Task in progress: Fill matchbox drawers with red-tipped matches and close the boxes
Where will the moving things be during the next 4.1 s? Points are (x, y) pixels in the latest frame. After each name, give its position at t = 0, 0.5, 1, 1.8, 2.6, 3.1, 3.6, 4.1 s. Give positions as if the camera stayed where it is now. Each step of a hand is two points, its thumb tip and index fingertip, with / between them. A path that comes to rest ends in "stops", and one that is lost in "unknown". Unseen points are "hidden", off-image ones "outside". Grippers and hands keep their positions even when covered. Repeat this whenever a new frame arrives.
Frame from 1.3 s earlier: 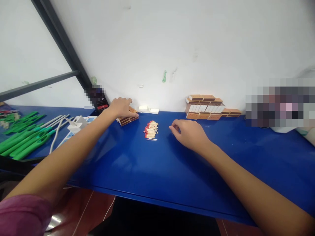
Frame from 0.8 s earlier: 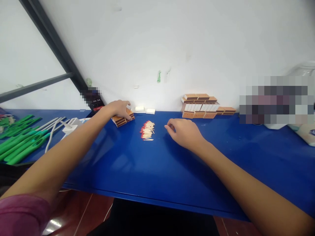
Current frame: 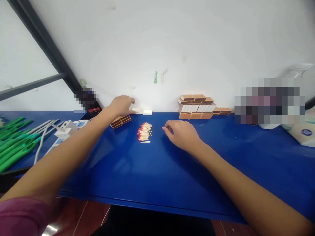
white matchbox drawer: (136, 109) (140, 108) (163, 134) (163, 167) (168, 171) (166, 169) (157, 152) (150, 136)
small bunch of red-tipped matches: hidden hidden hidden hidden hidden (143, 142) (155, 137) (163, 131)
left hand: (135, 113)/(133, 104) (138, 111)/(138, 110) (162, 136)/(161, 138) (164, 171)/(167, 157) (167, 184)/(163, 168) (166, 180)/(163, 165) (160, 162)/(161, 146) (152, 143)/(151, 126)
right hand: (165, 127)/(168, 130) (167, 125)/(170, 129) (171, 122)/(174, 125) (166, 126)/(169, 130) (143, 141)/(145, 141) (144, 141)/(148, 142) (158, 138)/(159, 140) (160, 133)/(166, 132)

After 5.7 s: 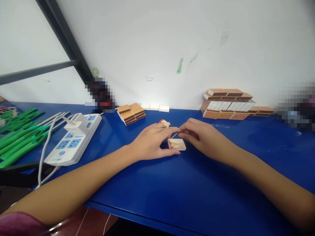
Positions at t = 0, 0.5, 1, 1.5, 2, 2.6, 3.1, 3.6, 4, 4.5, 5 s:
white matchbox drawer: (177, 144) (178, 144) (171, 130) (169, 120) (170, 125) (175, 135) (175, 132) stops
small bunch of red-tipped matches: (176, 144) (177, 144) (171, 130) hidden hidden hidden hidden hidden hidden hidden hidden
small bunch of red-tipped matches: hidden hidden hidden (165, 138) (181, 132) (176, 133) (175, 132) (175, 132) (175, 131) (176, 132) hidden
left hand: (180, 153)/(181, 130) (182, 154)/(182, 130) (174, 136)/(174, 114) (169, 124)/(166, 105) (171, 129)/(169, 110) (179, 142)/(177, 118) (178, 139)/(176, 116) stops
right hand: (181, 135)/(180, 136) (183, 132)/(186, 134) (181, 130)/(180, 132) (166, 140)/(166, 138) (181, 133)/(184, 134) (180, 136)/(179, 136) (180, 131)/(181, 134) (181, 130)/(184, 134) (179, 131)/(182, 132) (180, 127)/(182, 132) (180, 130)/(181, 133)

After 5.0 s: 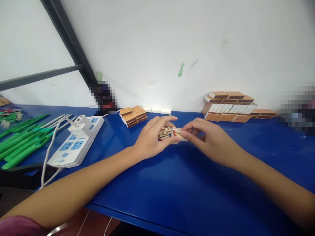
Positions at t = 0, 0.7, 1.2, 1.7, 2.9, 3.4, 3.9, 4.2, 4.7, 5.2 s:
white matchbox drawer: (179, 134) (179, 138) (170, 122) (171, 125) (167, 119) (165, 119) (170, 128) (177, 133) (179, 136) (180, 139)
small bunch of red-tipped matches: hidden hidden (170, 142) (174, 143) (167, 119) hidden hidden hidden hidden hidden
small bunch of red-tipped matches: hidden hidden hidden hidden hidden (166, 141) (185, 126) (178, 132) (179, 135) (180, 138)
left hand: (180, 140)/(177, 120) (181, 147)/(181, 126) (171, 129)/(167, 114) (171, 131)/(168, 115) (169, 125)/(164, 111) (166, 124)/(161, 110) (172, 133)/(168, 117) (178, 140)/(176, 121) (179, 143)/(178, 123) (181, 145)/(179, 123)
right hand: (182, 133)/(183, 136) (180, 136)/(180, 139) (176, 143)/(176, 141) (180, 140)/(182, 145) (182, 134)/(181, 135) (172, 139)/(175, 143) (191, 126)/(194, 129) (186, 131)/(187, 134) (187, 133)/(190, 136) (185, 132)/(186, 136)

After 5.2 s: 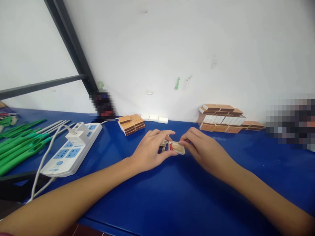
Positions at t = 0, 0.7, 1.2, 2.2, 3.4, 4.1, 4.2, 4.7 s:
white matchbox drawer: (177, 148) (183, 156) (180, 146) (176, 141) (178, 142) (179, 144) (179, 144) (175, 139)
orange matchbox sleeve: (254, 123) (254, 123) (254, 123) (259, 123) (261, 121) (271, 110) (272, 108) (212, 126)
left hand: (178, 154)/(176, 133) (183, 162)/(181, 143) (179, 155)/(178, 137) (176, 146)/(173, 130) (177, 149)/(175, 131) (179, 152)/(177, 133) (178, 151)/(177, 132) (175, 145)/(172, 128)
right hand: (182, 142)/(183, 145) (255, 105)/(255, 108) (252, 120)/(257, 129) (256, 124)/(265, 129) (257, 122)/(266, 127) (266, 117)/(274, 117) (268, 112)/(271, 116) (207, 130)/(219, 133)

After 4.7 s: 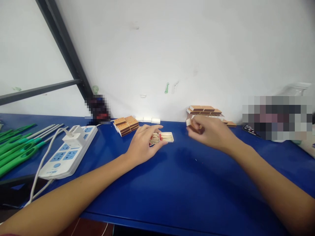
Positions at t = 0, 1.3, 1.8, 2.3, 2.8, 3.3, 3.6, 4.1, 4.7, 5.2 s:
white matchbox drawer: (166, 137) (165, 144) (165, 149) (166, 155) (162, 149) hidden hidden hidden hidden hidden
orange matchbox sleeve: (194, 125) (174, 144) (166, 158) (172, 156) (171, 149) (174, 137) (171, 136) (153, 115) (131, 116) (129, 118)
left hand: (166, 143)/(164, 128) (171, 157)/(168, 136) (171, 179)/(176, 143) (173, 158)/(177, 150) (166, 148)/(175, 147) (165, 133)/(168, 135) (167, 142)/(167, 127) (152, 123)/(148, 116) (135, 119)/(129, 117) (133, 119)/(126, 117)
right hand: (192, 128)/(202, 131) (170, 155)/(165, 140) (167, 164)/(161, 161) (165, 172)/(163, 148) (167, 164)/(165, 141) (172, 146)/(175, 133) (171, 144)/(174, 131) (173, 140)/(174, 126) (174, 140)/(176, 133) (174, 141)/(176, 137)

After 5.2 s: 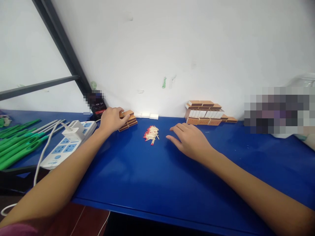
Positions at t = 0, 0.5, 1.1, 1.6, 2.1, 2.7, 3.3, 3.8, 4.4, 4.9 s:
white matchbox drawer: (154, 116) (154, 116) (154, 116) (154, 116) (154, 116) (166, 125) (166, 150) (166, 156) (174, 178) (173, 176)
left hand: (130, 115)/(124, 113) (128, 114)/(123, 115) (148, 127)/(149, 123) (154, 140)/(145, 143) (155, 144)/(146, 146) (156, 140)/(148, 141) (163, 157)/(159, 149) (162, 161)/(158, 154) (168, 183)/(161, 173) (168, 182)/(161, 173)
right hand: (168, 136)/(172, 132) (168, 137)/(172, 133) (174, 133)/(178, 134) (199, 122)/(202, 124) (157, 123)/(157, 121) (167, 129)/(168, 132) (198, 119)/(201, 123) (156, 136)/(161, 137) (150, 139)/(153, 139) (150, 142)/(150, 139)

